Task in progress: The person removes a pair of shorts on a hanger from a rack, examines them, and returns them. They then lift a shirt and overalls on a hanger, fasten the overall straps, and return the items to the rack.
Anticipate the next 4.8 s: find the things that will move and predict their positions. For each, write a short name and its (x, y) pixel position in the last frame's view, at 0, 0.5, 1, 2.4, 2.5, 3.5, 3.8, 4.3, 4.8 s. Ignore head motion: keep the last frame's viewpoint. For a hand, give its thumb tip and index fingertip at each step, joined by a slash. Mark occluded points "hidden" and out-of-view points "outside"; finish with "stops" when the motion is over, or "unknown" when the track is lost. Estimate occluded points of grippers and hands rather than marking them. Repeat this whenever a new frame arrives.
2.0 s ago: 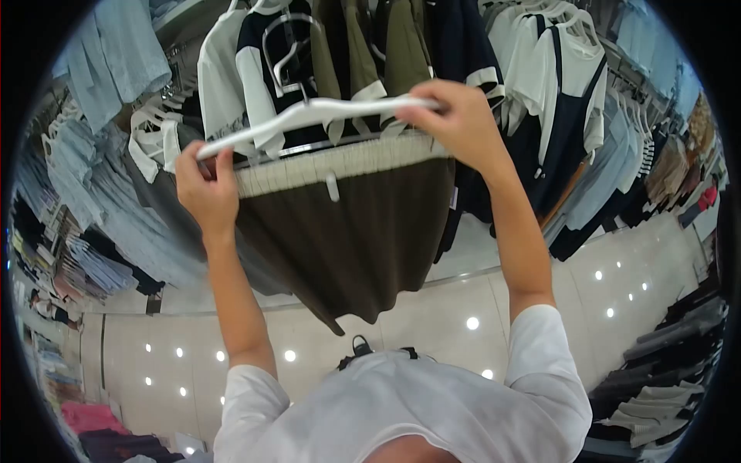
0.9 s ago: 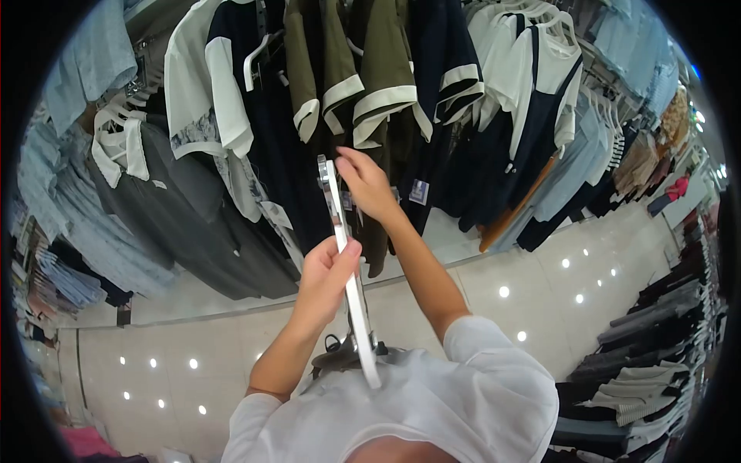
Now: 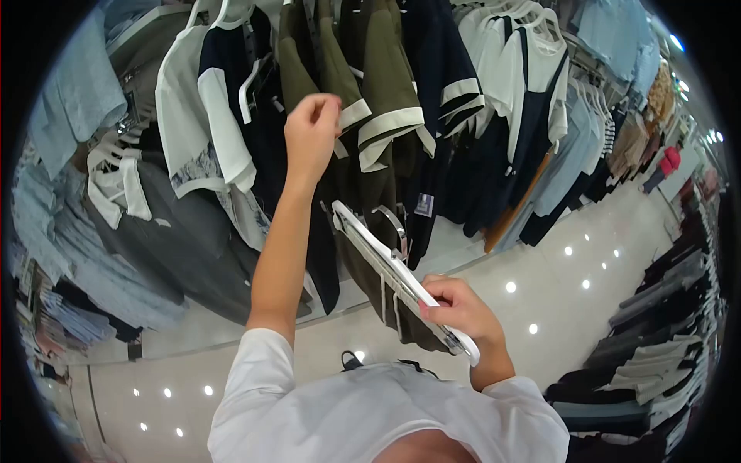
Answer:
olive shorts on a white clip hanger: (388, 284) (330, 236) (306, 189) (331, 90) (326, 91) (248, 60) (248, 60) hidden hidden
olive white-cuffed T-shirt on a white hanger: (299, 75) (287, 84) (283, 86) (258, 81) (253, 81) (197, 161) (226, 197) (338, 259) (382, 273)
left hand: (332, 104)/(338, 103) (309, 44)/(288, 38) (307, 47)/(312, 46) (231, 14)/(223, 26) (225, 10)/(216, 23) (114, 195)/(125, 184) (247, 263)/(229, 231) (435, 269)/(395, 228) (255, 206)/(239, 193)
right hand: (420, 312)/(422, 312) (347, 261)/(356, 262) (307, 175)/(322, 188) outside outside (220, 119)/(228, 121) (221, 260)/(243, 225) (387, 225)/(381, 226) (472, 169)/(454, 155)

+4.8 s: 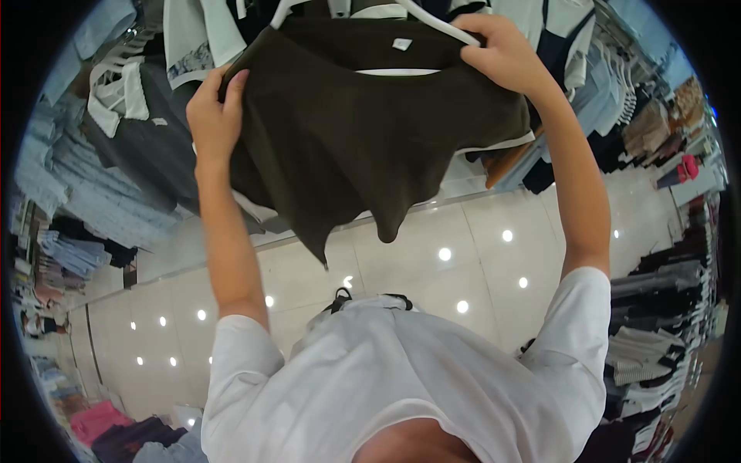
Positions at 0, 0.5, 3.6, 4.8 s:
olive white-cuffed T-shirt on a white hanger: (365, 133) (337, 126) hidden (336, 132)
left hand: (246, 70)/(233, 62) (181, 56)/(178, 54) unknown
right hand: (467, 50)/(450, 38) outside/(408, 2) unknown

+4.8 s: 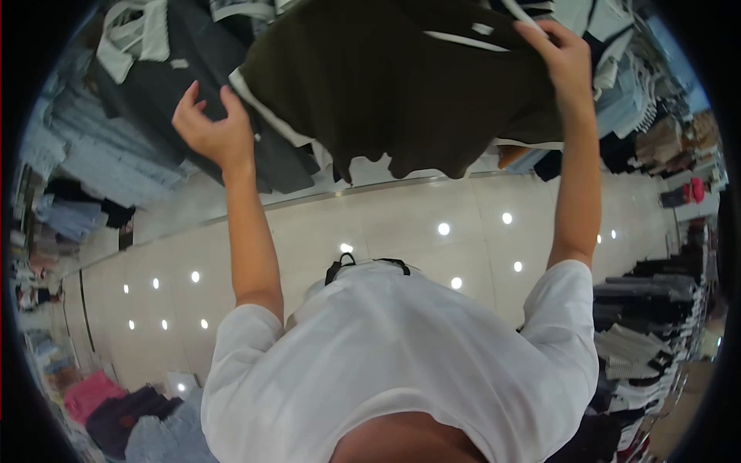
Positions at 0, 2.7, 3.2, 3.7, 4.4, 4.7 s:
olive white-cuffed T-shirt on a white hanger: (399, 87) hidden hidden (395, 80) (478, 80) (494, 86)

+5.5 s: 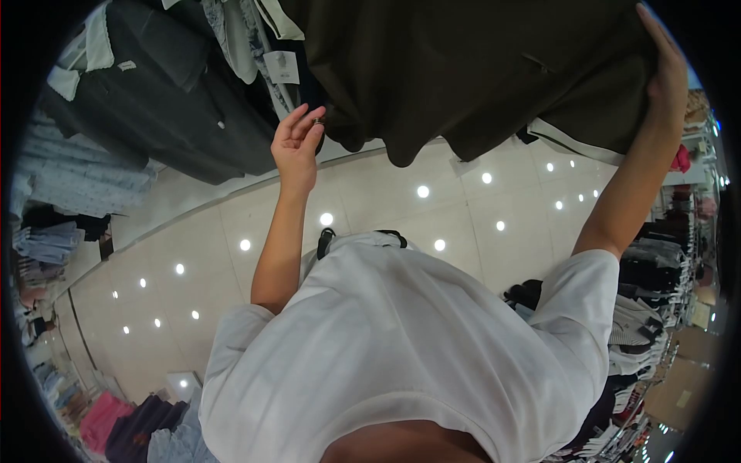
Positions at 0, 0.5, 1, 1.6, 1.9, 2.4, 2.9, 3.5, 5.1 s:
olive white-cuffed T-shirt on a white hanger: (463, 69) (461, 77) (464, 80) (452, 53) (445, 56) (307, 154) (222, 130) (269, 84) (332, 50)
left hand: (319, 127)/(307, 106) (317, 135)/(303, 117) (312, 137)/(299, 118) (291, 117)/(278, 100) outside outside unknown

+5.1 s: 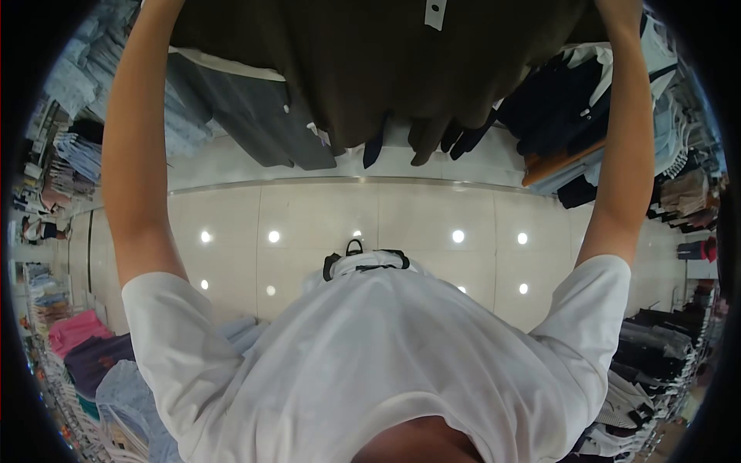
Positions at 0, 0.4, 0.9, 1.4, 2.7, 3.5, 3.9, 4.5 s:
olive white-cuffed T-shirt on a white hanger: (394, 58) (441, 42) (428, 14) (419, 25) (449, 61) (422, 151) (428, 143) (470, 137)

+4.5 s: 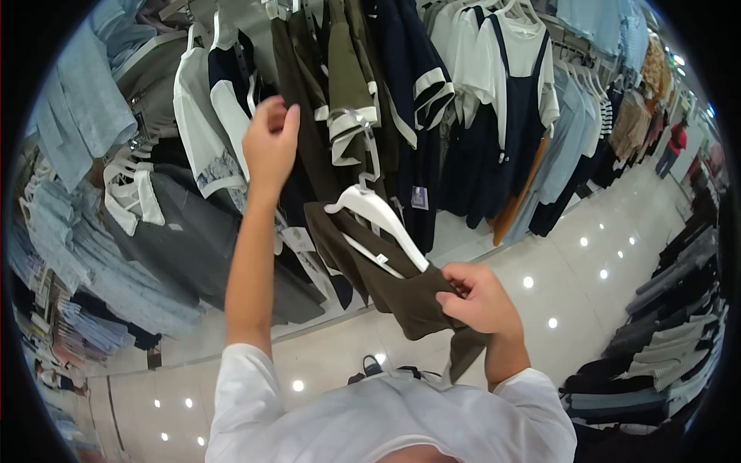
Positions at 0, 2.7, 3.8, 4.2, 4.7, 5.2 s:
olive shorts on a white clip hanger: (303, 122) (317, 87) (320, 129) (313, 140) (295, 164) (309, 172)
olive white-cuffed T-shirt on a white hanger: (388, 278) (255, 116) (254, 129) stops
left hand: (295, 110)/(284, 102) (252, 77)/(250, 73) (270, 29)/(270, 22) (263, 28)/(261, 23) (267, 44)/(256, 39) (275, 57)/(271, 39)
right hand: (439, 296)/(440, 292) outside (302, 60)/(304, 58) (289, 74)/(292, 72) (261, 114)/(256, 96) (348, 105)/(351, 82)

